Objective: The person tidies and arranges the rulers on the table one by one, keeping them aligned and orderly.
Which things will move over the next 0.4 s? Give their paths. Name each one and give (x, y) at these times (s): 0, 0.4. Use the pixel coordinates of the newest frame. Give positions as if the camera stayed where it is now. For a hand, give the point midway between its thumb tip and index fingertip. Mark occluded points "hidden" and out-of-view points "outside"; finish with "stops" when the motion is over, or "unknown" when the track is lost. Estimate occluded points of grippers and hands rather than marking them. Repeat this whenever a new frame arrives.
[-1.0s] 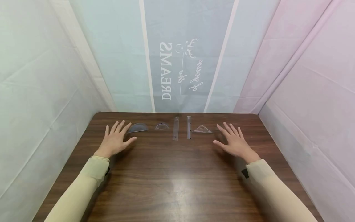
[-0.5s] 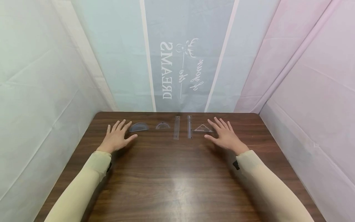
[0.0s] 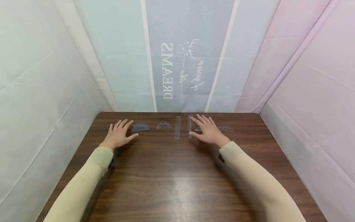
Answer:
right hand: (194, 126) (178, 126)

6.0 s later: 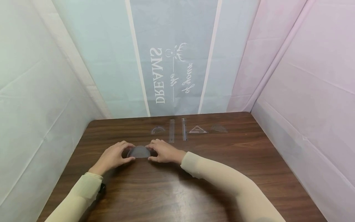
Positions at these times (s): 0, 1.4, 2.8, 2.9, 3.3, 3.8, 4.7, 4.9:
large clear protractor: (139, 152) (134, 171) (129, 176) stops
left hand: (135, 154) (130, 173) (125, 180) (125, 180) (125, 180) (125, 180) (127, 176) (128, 172)
right hand: (148, 155) (143, 173) (138, 178) stops

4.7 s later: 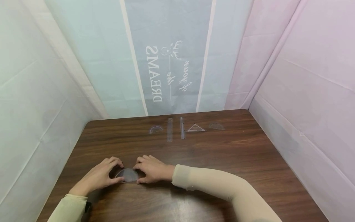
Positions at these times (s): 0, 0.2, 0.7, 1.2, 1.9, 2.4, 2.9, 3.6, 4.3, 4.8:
left hand: (125, 176) (126, 171) (132, 158) (141, 142) (150, 134) (153, 131) stops
right hand: (136, 178) (135, 177) (143, 164) (151, 150) (158, 135) (160, 129) stops

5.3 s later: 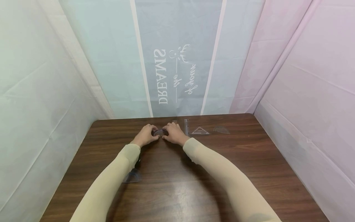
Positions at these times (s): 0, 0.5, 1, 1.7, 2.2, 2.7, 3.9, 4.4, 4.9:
small clear protractor: (160, 133) (160, 136) (160, 140) (160, 148) (159, 155) (159, 161) (156, 171) stops
left hand: (159, 134) (160, 137) (160, 141) (159, 149) (158, 156) (157, 163) (154, 173) stops
right hand: (164, 134) (165, 137) (165, 142) (165, 149) (165, 156) (164, 163) (161, 173) stops

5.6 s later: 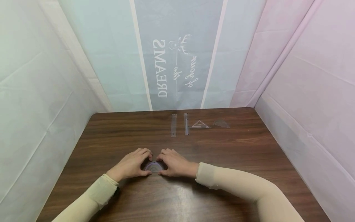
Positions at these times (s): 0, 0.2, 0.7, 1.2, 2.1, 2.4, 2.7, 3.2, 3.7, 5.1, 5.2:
left hand: (152, 168) (153, 168) (153, 168) (154, 166) (170, 156) (178, 149) (186, 142) (195, 135) (200, 131) (205, 130) (205, 130)
right hand: (159, 169) (159, 168) (159, 169) (160, 169) (177, 160) (186, 153) (196, 145) (211, 136) (222, 129) (226, 125) (226, 125)

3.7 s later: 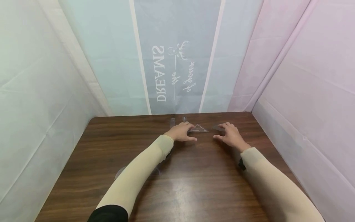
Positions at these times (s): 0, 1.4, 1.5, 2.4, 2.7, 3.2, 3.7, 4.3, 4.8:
solid clear set square: (219, 128) (220, 127) (219, 127) (208, 129) (202, 130) (196, 131) (191, 133) (187, 136) (185, 139)
left hand: (198, 134) (203, 133) (203, 133) (204, 131) (203, 132) (199, 133) (193, 136) (188, 139) (186, 140)
right hand: (220, 132) (224, 128) (223, 129) (214, 131) (208, 133) (202, 133) (198, 137) (193, 140) (192, 142)

